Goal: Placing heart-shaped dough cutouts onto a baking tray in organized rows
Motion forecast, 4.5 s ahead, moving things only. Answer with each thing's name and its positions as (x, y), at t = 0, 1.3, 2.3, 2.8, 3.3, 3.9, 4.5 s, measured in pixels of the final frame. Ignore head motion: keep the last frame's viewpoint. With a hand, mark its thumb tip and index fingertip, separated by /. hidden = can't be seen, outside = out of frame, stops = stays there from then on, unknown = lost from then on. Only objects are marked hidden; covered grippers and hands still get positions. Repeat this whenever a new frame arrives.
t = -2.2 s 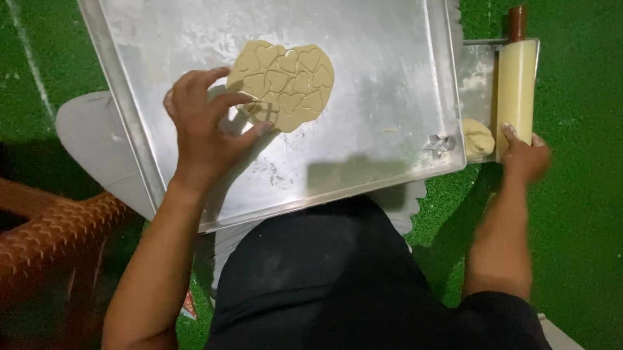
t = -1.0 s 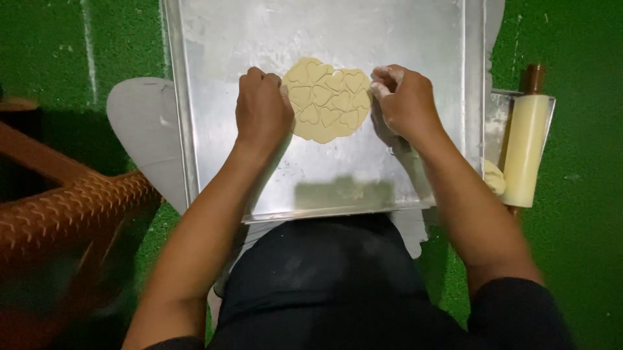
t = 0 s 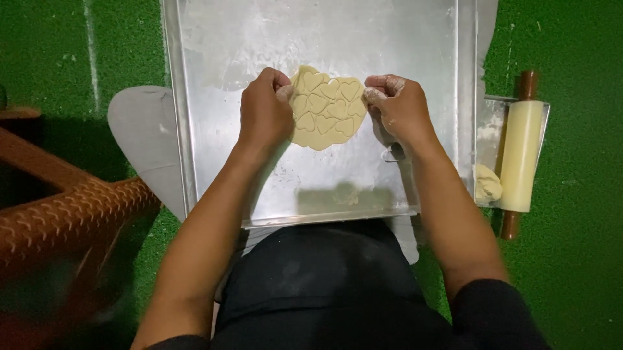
excess dough trimmings: (327, 109) (335, 167) (328, 167) (331, 167) (329, 173) stops
left hand: (283, 90)/(291, 89) (289, 122)/(290, 111) (310, 137)/(315, 136) (294, 144)/(294, 141) (285, 139)/(284, 124) (297, 141)/(296, 137) (304, 127)/(298, 127)
right hand: (367, 97)/(367, 86) (358, 181)/(352, 167) (327, 146)/(315, 121) (339, 159)/(338, 163) (323, 142)/(319, 141) (320, 137)/(328, 135) (314, 140)/(322, 134)

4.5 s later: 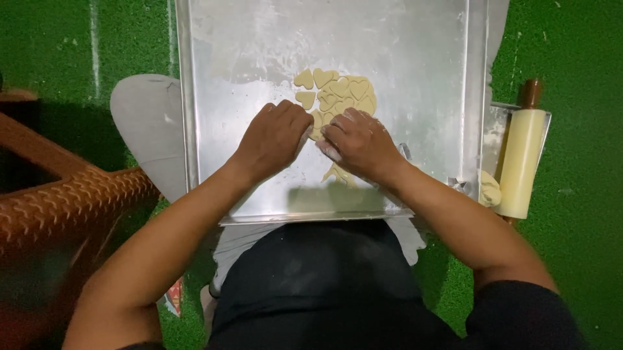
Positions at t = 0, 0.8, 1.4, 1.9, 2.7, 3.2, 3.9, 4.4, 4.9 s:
excess dough trimmings: (337, 174) (337, 174) (337, 174) (337, 174) (337, 174) (350, 181) stops
strip of scrap dough: (316, 135) (319, 133) (339, 140) (374, 123) (399, 137) (354, 183) hidden hidden hidden
left hand: (310, 125)/(304, 125) (309, 129)/(304, 126) (324, 158)/(320, 153) (339, 125)/(340, 114) (356, 140)/(362, 122) (362, 127)/(359, 126) (369, 109)/(369, 111) (357, 77)/(361, 76) (355, 70)/(365, 67)
right hand: (320, 139)/(328, 133) (318, 141)/(329, 134) (348, 135)/(346, 133) (385, 124)/(382, 118) (400, 137)/(403, 132) (352, 188)/(353, 172) (376, 134)/(373, 117) (391, 89)/(391, 80) (390, 172)/(375, 159)

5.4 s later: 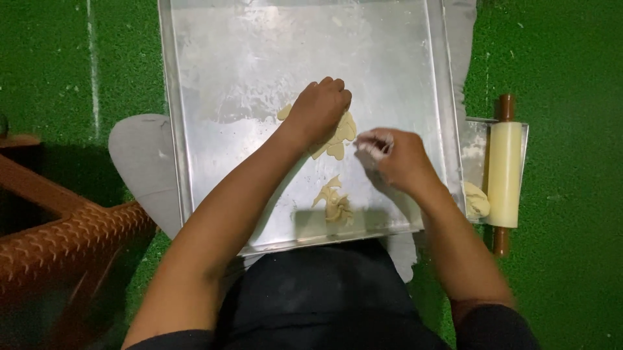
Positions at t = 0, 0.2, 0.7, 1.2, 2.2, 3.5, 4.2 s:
left hand: (335, 108)/(344, 102) (334, 106)/(342, 103) (337, 103)/(340, 104) (326, 104)/(333, 109) (318, 103)/(329, 106) (323, 193)/(323, 190) (289, 141)/(293, 135)
right hand: (365, 149)/(359, 143) (369, 132)/(365, 122) (361, 121)/(357, 113) (356, 121)/(352, 118) (351, 129)/(347, 126) (343, 129)/(342, 123) (327, 122)/(328, 121)

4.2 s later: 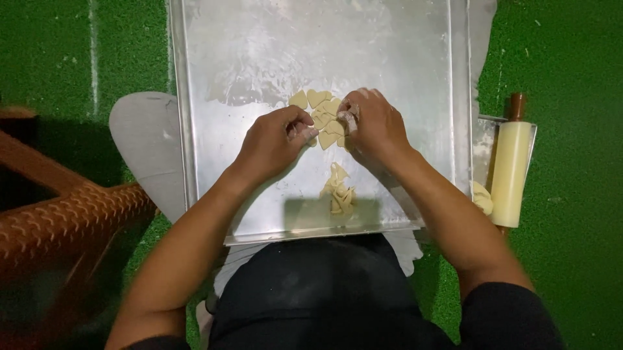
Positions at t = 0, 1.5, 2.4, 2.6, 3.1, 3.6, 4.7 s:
left hand: (305, 134)/(309, 128) (328, 111)/(334, 109) (331, 130)/(333, 123) (331, 130)/(333, 126) (330, 127)/(333, 121) (323, 113)/(320, 113) (323, 115)/(321, 116)
right hand: (343, 116)/(343, 115) (335, 124)/(336, 105) (351, 191)/(341, 175) (357, 212)/(340, 196) (352, 213)/(339, 196) stops

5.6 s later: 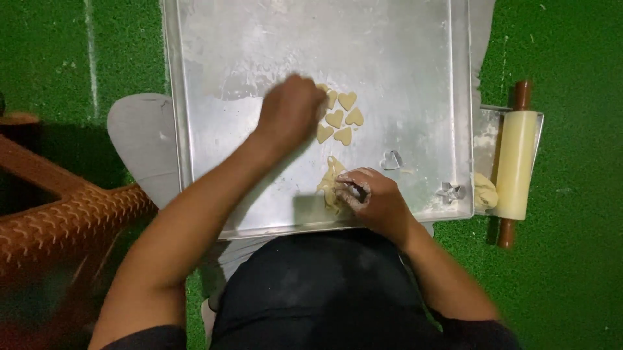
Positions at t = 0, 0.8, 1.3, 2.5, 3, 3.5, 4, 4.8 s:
heart-shaped dough cutout: (291, 91) (291, 91) (291, 91) (297, 93) (293, 93) (319, 99) (250, 9) outside
left hand: (316, 100)/(322, 107) (321, 80)/(326, 76) (341, 178)/(334, 183) (291, 87)/(293, 89) (291, 88)/(295, 89) (302, 94)/(308, 92) (238, 25)/(244, 31) (181, 43)/(135, 7)
right hand: (336, 191)/(337, 181) (343, 197)/(342, 181) (351, 179)/(350, 170) (349, 187)/(349, 173) (346, 181)/(345, 171) (315, 100)/(318, 91) (243, 3)/outside outside

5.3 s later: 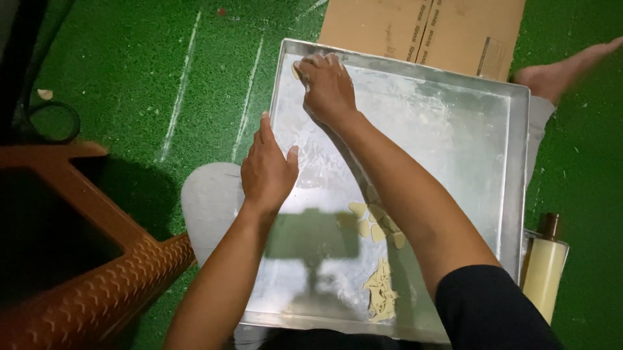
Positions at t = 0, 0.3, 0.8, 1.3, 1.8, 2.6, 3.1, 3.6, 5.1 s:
heart-shaped dough cutout: (405, 202) (405, 202) (401, 204) (397, 205) (392, 207) (389, 203) (321, 100) (322, 106) (315, 77)
right hand: (308, 76)/(297, 70) (349, 118)/(344, 111) (390, 202)/(389, 192) (402, 211)/(399, 206) (402, 212)/(399, 204) (398, 210)/(392, 203) (331, 107)/(332, 97) (325, 113)/(322, 101) (315, 74)/(321, 67)

